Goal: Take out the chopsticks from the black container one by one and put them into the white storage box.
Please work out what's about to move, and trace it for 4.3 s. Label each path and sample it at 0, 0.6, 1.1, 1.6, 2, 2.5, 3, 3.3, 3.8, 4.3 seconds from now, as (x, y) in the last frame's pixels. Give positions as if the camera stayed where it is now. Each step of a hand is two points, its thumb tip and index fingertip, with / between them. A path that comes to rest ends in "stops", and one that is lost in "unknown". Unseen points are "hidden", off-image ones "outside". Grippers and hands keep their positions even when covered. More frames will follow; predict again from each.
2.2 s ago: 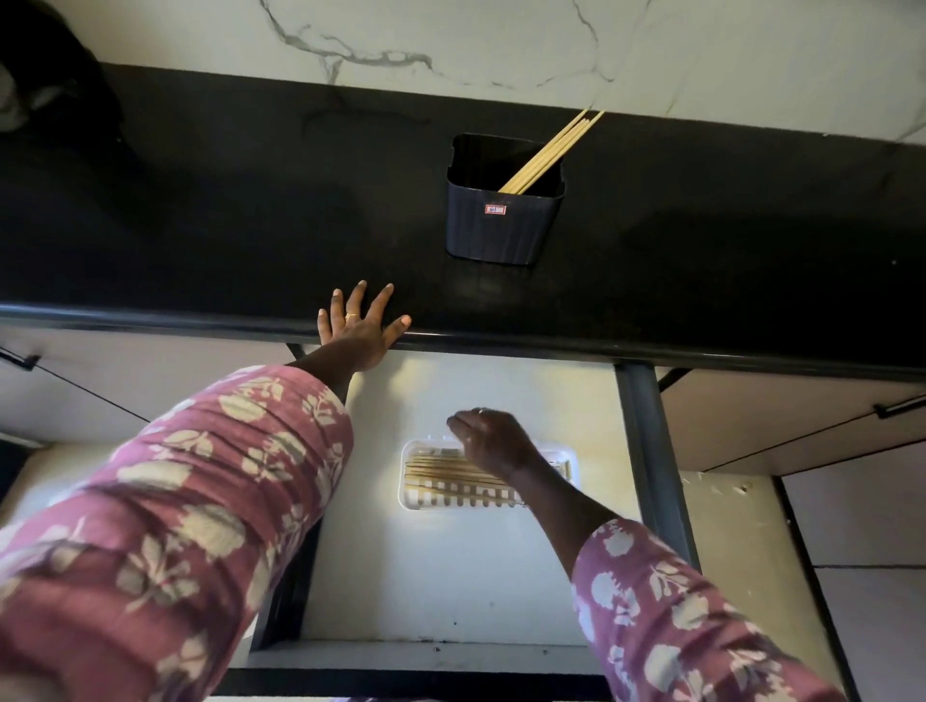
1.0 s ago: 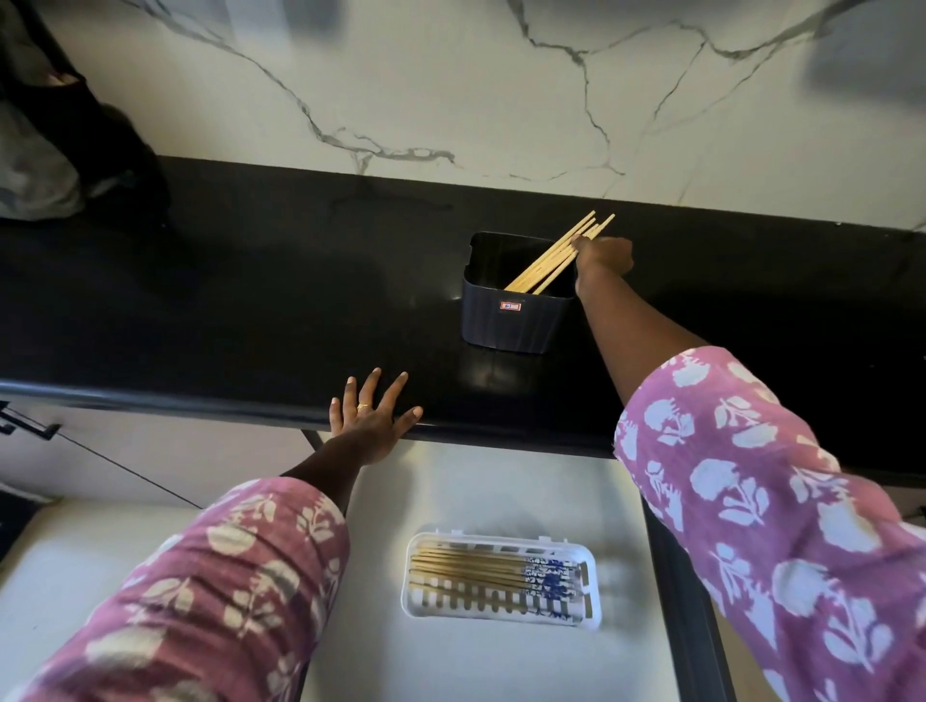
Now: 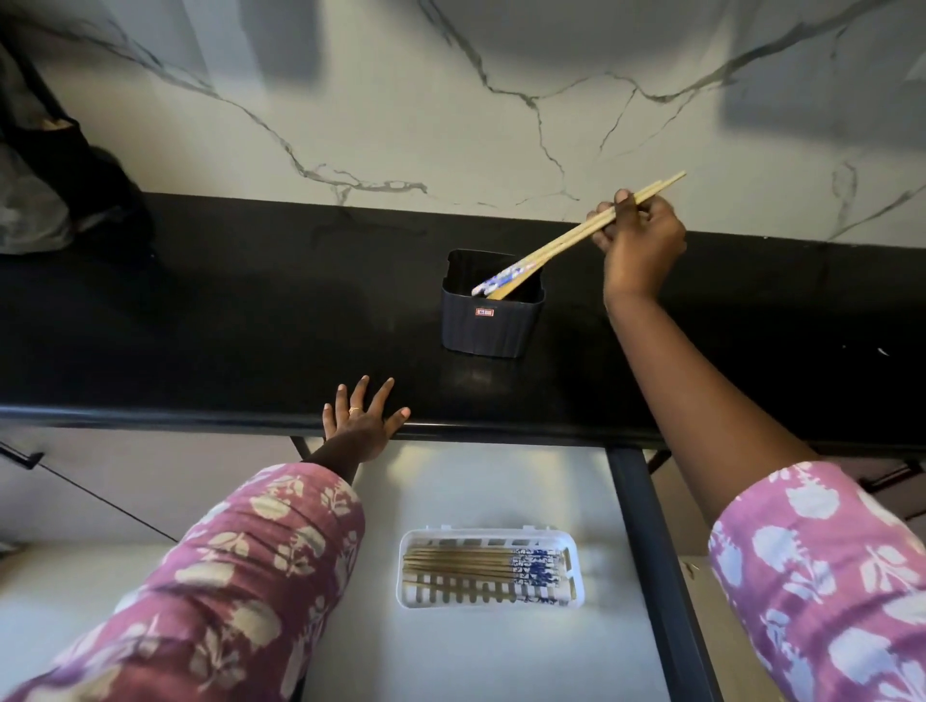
bunch of blue-patterned wooden chopsticks: (576, 236) (504, 456) (478, 569) (485, 571) hidden hidden hidden hidden hidden hidden
bunch of blue-patterned wooden chopsticks: (514, 282) (514, 282) (514, 282) (514, 282) (514, 282) (514, 282) (519, 278) (515, 279) (533, 260) (564, 227)
right hand: (623, 195)/(616, 200) (506, 420)/(507, 429) (456, 641)/(457, 610) (448, 575)/(442, 582) (463, 503)/(458, 502) (524, 291)/(525, 297) (537, 255)/(552, 265) (523, 265)/(531, 265) (556, 234)/(554, 234) (602, 196)/(601, 193)

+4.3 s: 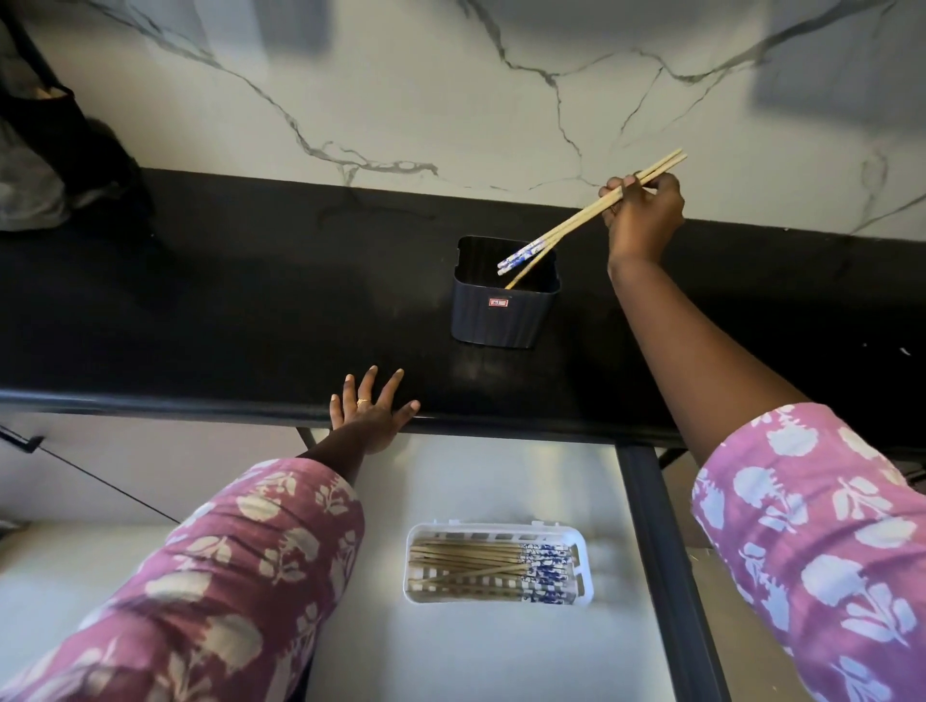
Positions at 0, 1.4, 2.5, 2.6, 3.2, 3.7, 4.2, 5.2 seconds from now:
bunch of blue-patterned wooden chopsticks: (587, 214) (494, 563) hidden hidden hidden hidden hidden hidden
single blue-patterned wooden chopstick: (528, 268) (528, 268) (528, 268) (528, 268) (528, 266) (550, 244) (554, 281) (484, 552)
right hand: (631, 182)/(631, 179) (458, 556)/(444, 548) (518, 352)/(522, 361) (537, 308)/(540, 317) (533, 244)/(547, 250) (564, 221)/(566, 216) (592, 239)/(585, 233) (437, 542)/(426, 532)

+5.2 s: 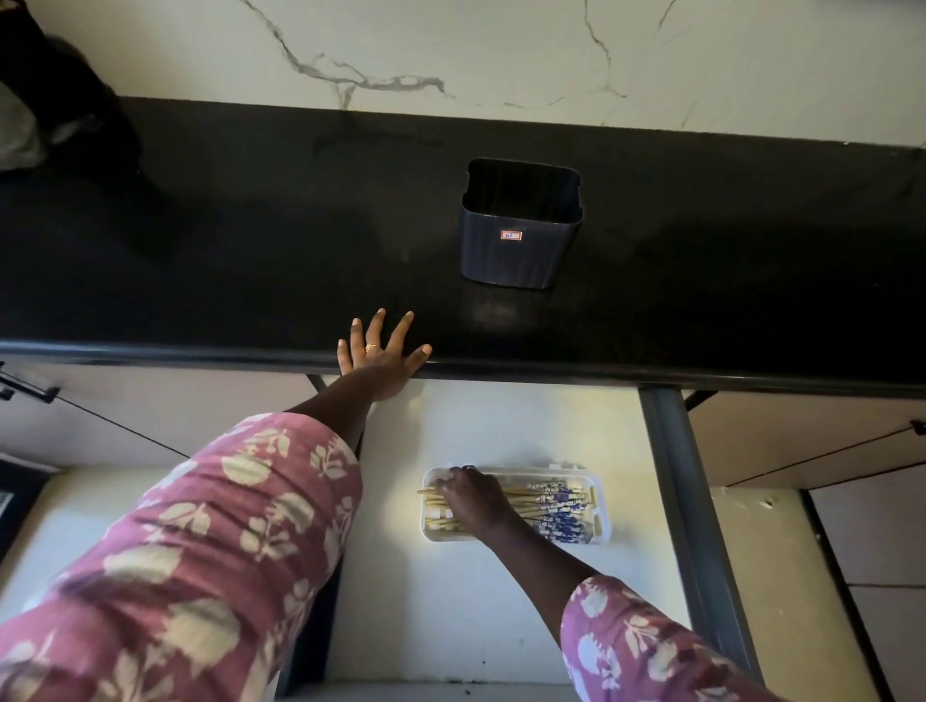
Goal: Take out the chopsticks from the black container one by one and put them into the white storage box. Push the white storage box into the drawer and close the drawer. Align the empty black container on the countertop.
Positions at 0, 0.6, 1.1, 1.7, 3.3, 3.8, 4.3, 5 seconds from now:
white slotted storage box: (518, 505) (518, 505) (518, 505) (512, 511) (518, 459) (518, 459) hidden hidden
kitchen drawer with black handle: (509, 536) (509, 536) (509, 536) (509, 536) (521, 548) (516, 473) (513, 430) (519, 399)
left hand: (424, 347)/(405, 314) (426, 346)/(406, 313) (408, 366)/(387, 331) (419, 523)/(427, 512) (403, 622)/(345, 649) (425, 491)/(367, 535) (414, 415)/(387, 421) (372, 366)/(359, 382)
right hand: (454, 485)/(442, 476) (469, 497)/(461, 482) (527, 506)/(515, 494) (616, 540)/(609, 525) (667, 631)/(754, 674) (650, 506)/(718, 533) (654, 421)/(689, 420) (693, 364)/(721, 381)

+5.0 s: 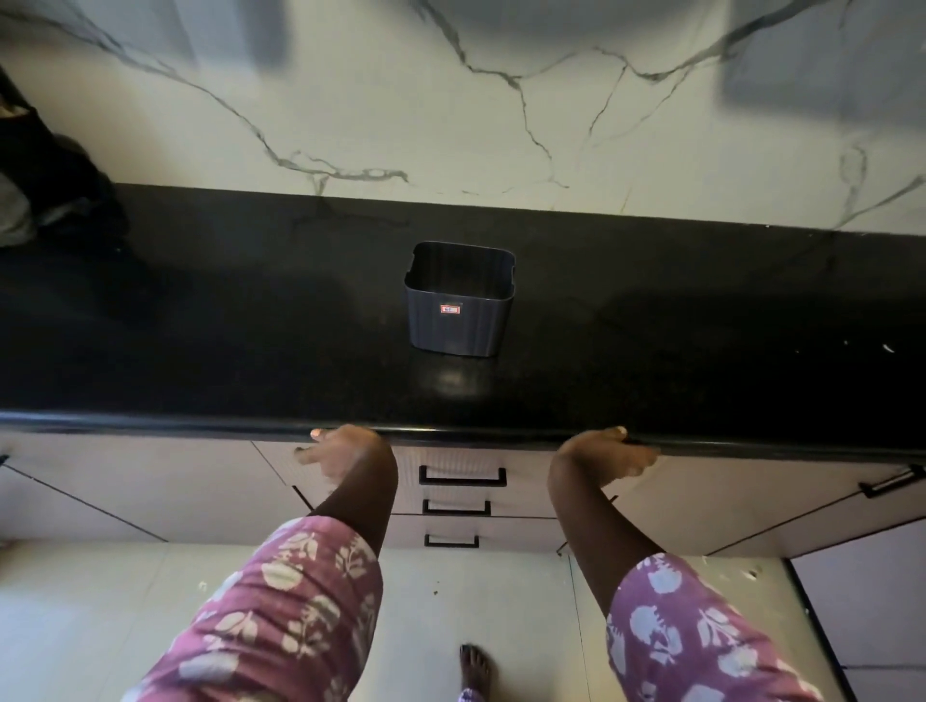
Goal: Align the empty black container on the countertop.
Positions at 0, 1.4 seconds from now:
left hand: (315, 434)/(304, 450) (412, 272)/(404, 281)
right hand: (622, 431)/(652, 447) (520, 273)/(534, 264)

